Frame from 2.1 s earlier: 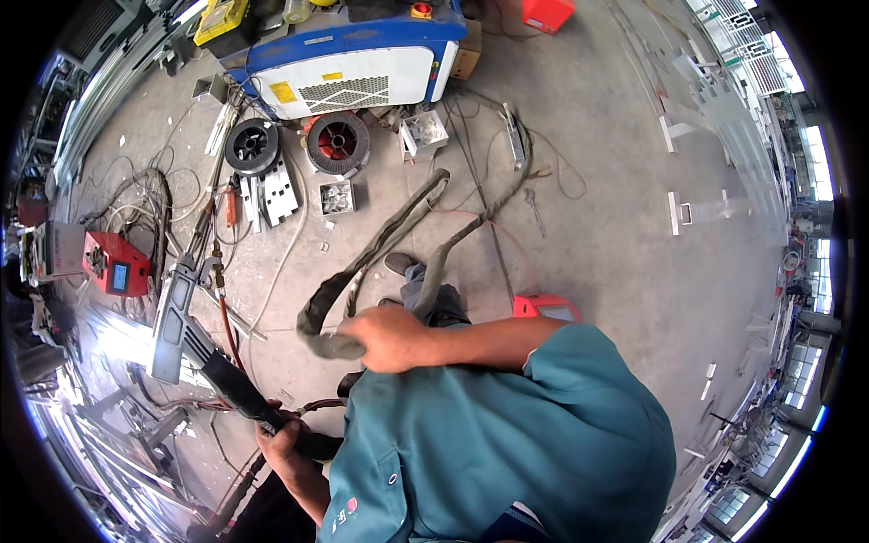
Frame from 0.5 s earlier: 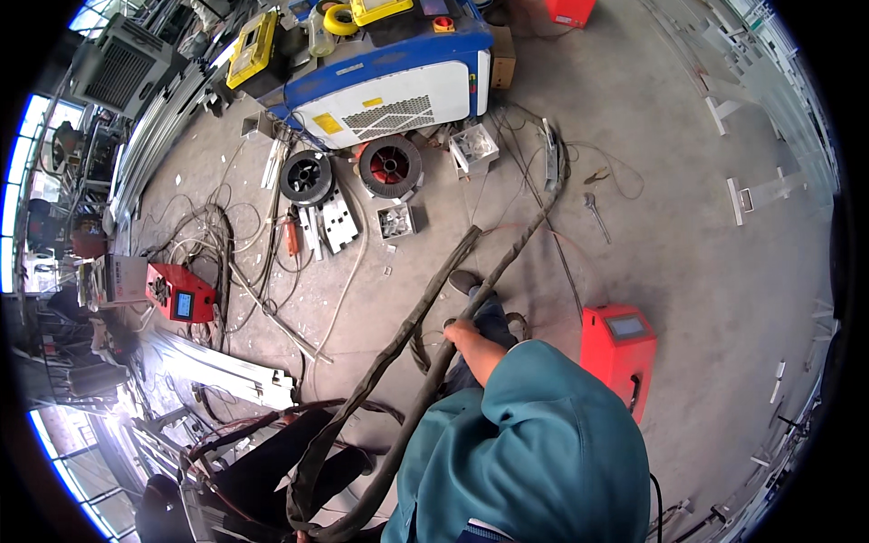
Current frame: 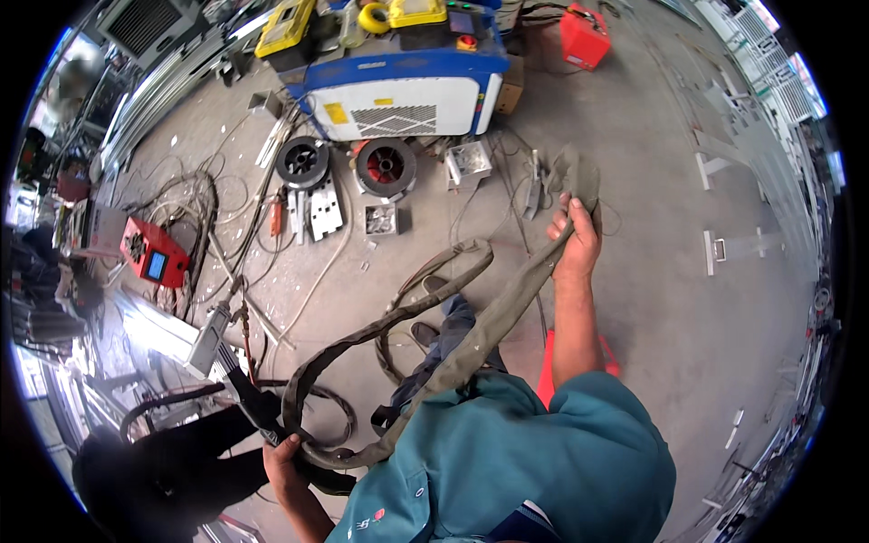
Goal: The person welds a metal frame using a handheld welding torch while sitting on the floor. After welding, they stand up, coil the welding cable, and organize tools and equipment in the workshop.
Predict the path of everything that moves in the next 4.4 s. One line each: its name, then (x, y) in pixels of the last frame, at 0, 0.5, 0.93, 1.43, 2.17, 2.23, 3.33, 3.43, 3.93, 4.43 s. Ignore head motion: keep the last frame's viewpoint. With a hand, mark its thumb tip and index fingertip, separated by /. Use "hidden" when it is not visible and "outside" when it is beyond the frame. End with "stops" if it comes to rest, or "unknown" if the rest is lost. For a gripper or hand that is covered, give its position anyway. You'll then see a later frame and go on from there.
handheld welding torch: (221, 353) (208, 394) (196, 429) (219, 346) (286, 282) (284, 291) (93, 153) (56, 167) (31, 195) hidden
olive sleeved welding cable: (475, 346) (435, 390) (422, 396) (429, 407) (429, 256) (414, 248) (244, 410) (230, 415) (210, 322) (102, 290)
left hand: (296, 437)/(290, 424) (272, 446)/(276, 438) (268, 471)/(273, 462) (291, 425)/(290, 412) (347, 391)/(337, 382) (351, 393)/(341, 384) (427, 398)/(399, 415) (415, 391)/(394, 410) (326, 355)/(324, 358) (198, 375)/(196, 385)
right hand: (571, 206)/(572, 196) (473, 411)/(483, 303) (530, 278)/(538, 245) (568, 292)/(558, 295) (468, 217)/(461, 217) (473, 208)/(465, 208) (160, 243)/(147, 234) (115, 233)/(107, 220) (47, 214)/(53, 202) (31, 165)/(33, 166)

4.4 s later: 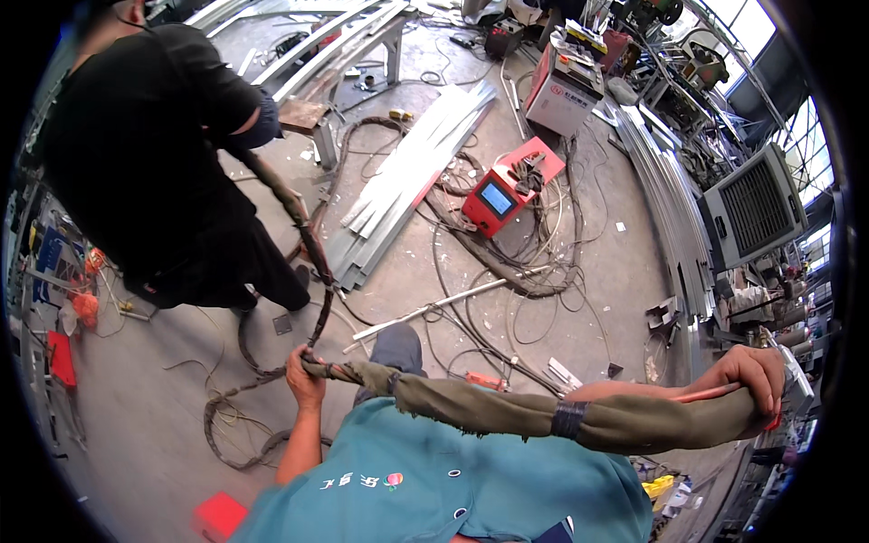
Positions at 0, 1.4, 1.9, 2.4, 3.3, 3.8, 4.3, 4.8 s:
handheld welding torch: (796, 380) (617, 22) outside hidden hidden hidden outside outside
olive sleeved welding cable: (462, 405) (462, 49) (454, 13) (427, 5) outside outside (429, 19) (443, 20)
left hand: (320, 359)/(308, 351) (428, 35)/(422, 36) (434, 0)/(430, 0) outside outside outside (448, 18)/(446, 20) outside
right hand: (776, 413)/(773, 395) (612, 16)/(611, 13) outside outside outside outside outside outside

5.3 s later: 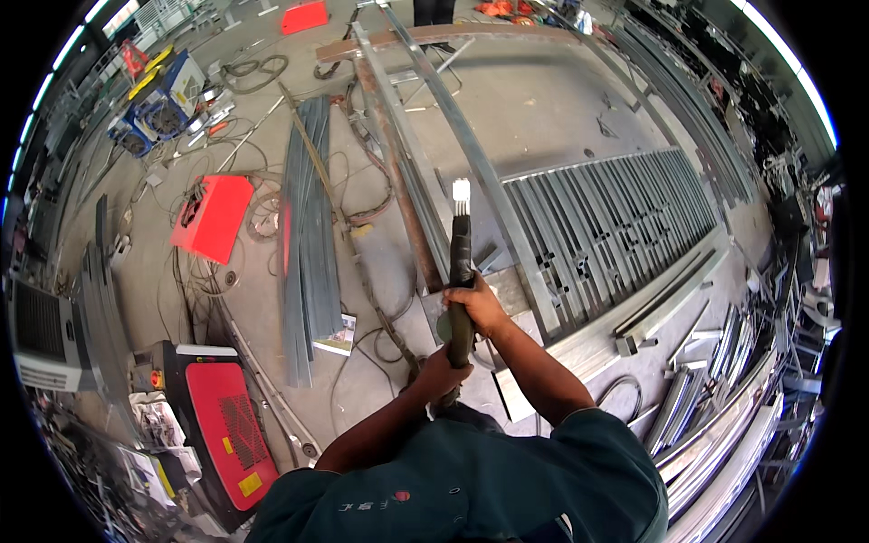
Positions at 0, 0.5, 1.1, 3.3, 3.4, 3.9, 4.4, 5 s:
handheld welding torch: (462, 217) (487, 246) (493, 249) hidden hidden hidden hidden hidden
olive sleeved welding cable: (394, 337) (398, 340) (395, 347) (269, 54) stops
left hand: (474, 368)/(465, 351) (482, 365)/(469, 343) (356, 436)/(346, 433) (213, 233)/(216, 237) (191, 190)/(193, 193) (210, 120)/(211, 124) (226, 99)/(225, 98) (255, 30)/(256, 34)
right hand: (450, 289)/(451, 283) (482, 290)/(488, 290) (493, 286)/(504, 281) (299, 138)/(311, 131) (295, 135)/(310, 134) (281, 106)/(288, 109) (281, 30)/(288, 32) (319, 22)/(320, 23)

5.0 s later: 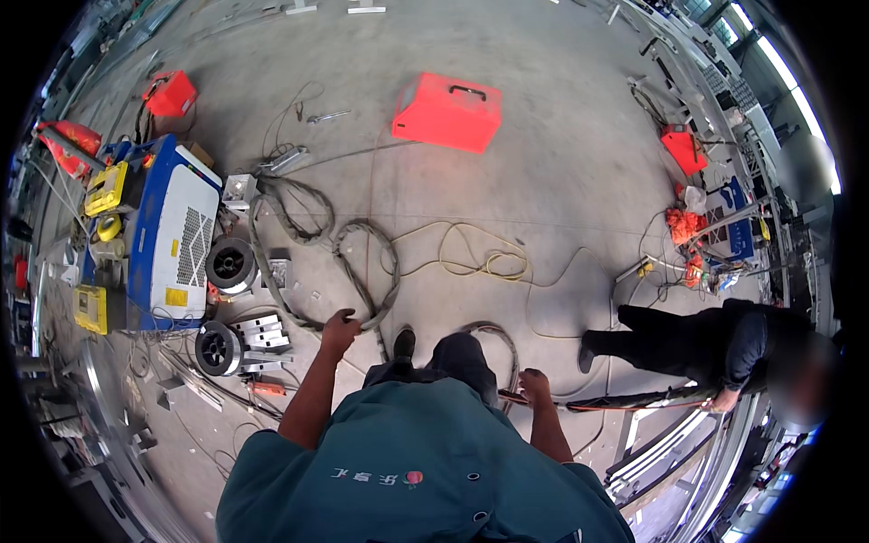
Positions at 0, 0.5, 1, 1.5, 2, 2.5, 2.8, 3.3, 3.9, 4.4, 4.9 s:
red wire feeder box: (449, 113) (449, 113) (449, 113) (449, 113) (445, 114) (441, 112) (441, 115) (438, 111) (436, 109) (434, 112) (420, 113)
thin red wire feed tube: (373, 170) (373, 170) (373, 170) (373, 170) (373, 170) (371, 173) (387, 178) (430, 158) (448, 160) (431, 163) (440, 180)
left hand: (355, 325)/(354, 313) (367, 301)/(369, 297) (411, 216)/(406, 220) (441, 186)/(436, 199) (404, 169)/(396, 175) (377, 158)/(369, 158) (390, 169)/(388, 171) (431, 146)/(428, 152) (446, 153)/(449, 160) (433, 156)/(434, 163) (451, 176)/(455, 182)
right hand: (517, 375)/(519, 377) (527, 230)/(530, 229) (480, 105)/(482, 107) (466, 99)/(464, 97) (467, 110)/(471, 107) (471, 105)/(474, 106) (475, 104)/(478, 104) (465, 100)/(470, 99) (460, 101)/(464, 99) (456, 109)/(461, 107) (442, 96)/(446, 91)

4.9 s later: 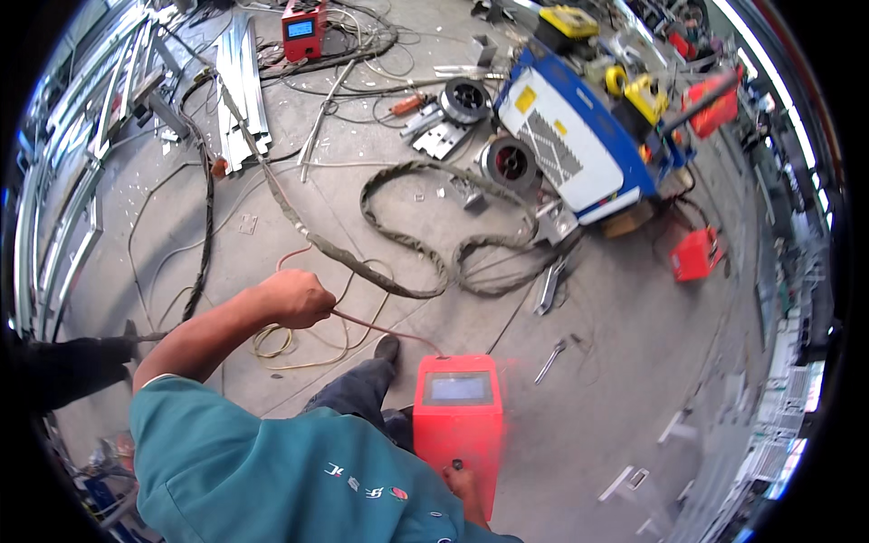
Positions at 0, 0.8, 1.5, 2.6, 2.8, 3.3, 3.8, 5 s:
olive sleeved welding cable: (367, 271) (367, 271) (367, 271) (367, 271) (367, 271) (367, 271) (367, 271) (367, 43)
red wire feeder box: (459, 428) (451, 235) (392, 106) (322, 46) (310, 41) (303, 41) (325, 43) (348, 45)
thin red wire feed tube: (339, 315) (240, 125) (220, 46) (217, 14) (218, 13) (223, 15) (258, 1) (252, 21)
left hand: (321, 314)/(314, 312) (224, 132)/(220, 132) (212, 52)/(211, 56) (213, 17)/(212, 21) (215, 17)/(213, 21) (221, 19)/(220, 22) (256, 4)/(254, 7) (252, 25)/(250, 27)
right hand: (450, 460)/(451, 468) (451, 281)/(466, 287) (397, 125)/(406, 134) (326, 40)/(338, 42) (314, 36)/(323, 38) (306, 35)/(313, 39) (329, 39)/(335, 43) (345, 42)/(352, 42)

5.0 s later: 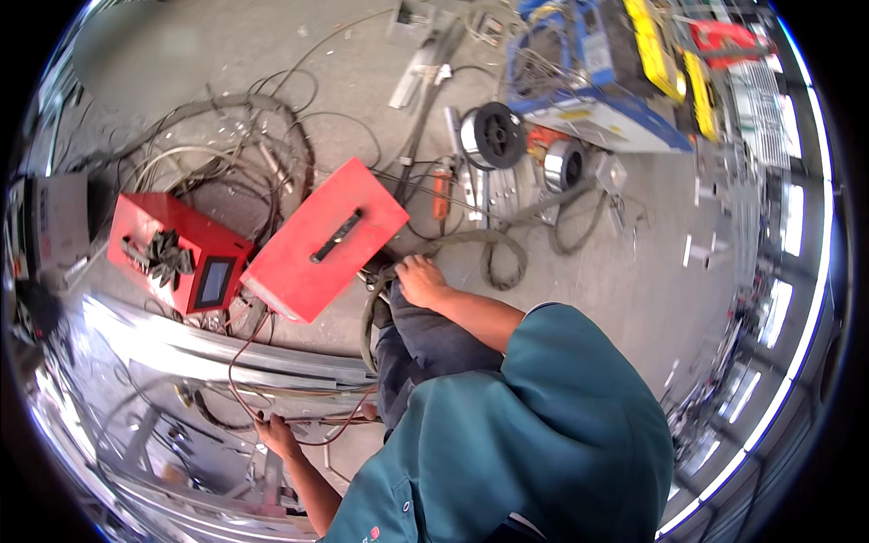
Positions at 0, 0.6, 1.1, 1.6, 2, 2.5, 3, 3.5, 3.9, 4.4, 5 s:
olive sleeved welding cable: (421, 251) (409, 212) stops
left hand: (272, 416)/(257, 410) (278, 423)/(262, 415) (437, 379)/(417, 369) (533, 298)/(521, 284) (580, 283)/(574, 276) (638, 239)/(630, 233) (667, 257)/(656, 251) (666, 191)/(657, 185) (666, 136)/(655, 118) (639, 132)/(633, 112) (653, 127)/(646, 124)
right hand: (404, 285)/(403, 272) (521, 356)/(525, 349) (582, 359)/(583, 356) (607, 365)/(604, 364) (641, 338)/(637, 337) (666, 299)/(662, 300) (696, 247)/(694, 247) (697, 197)/(695, 196) (688, 171)/(686, 167) (687, 151)/(684, 145) (686, 146)/(683, 141)

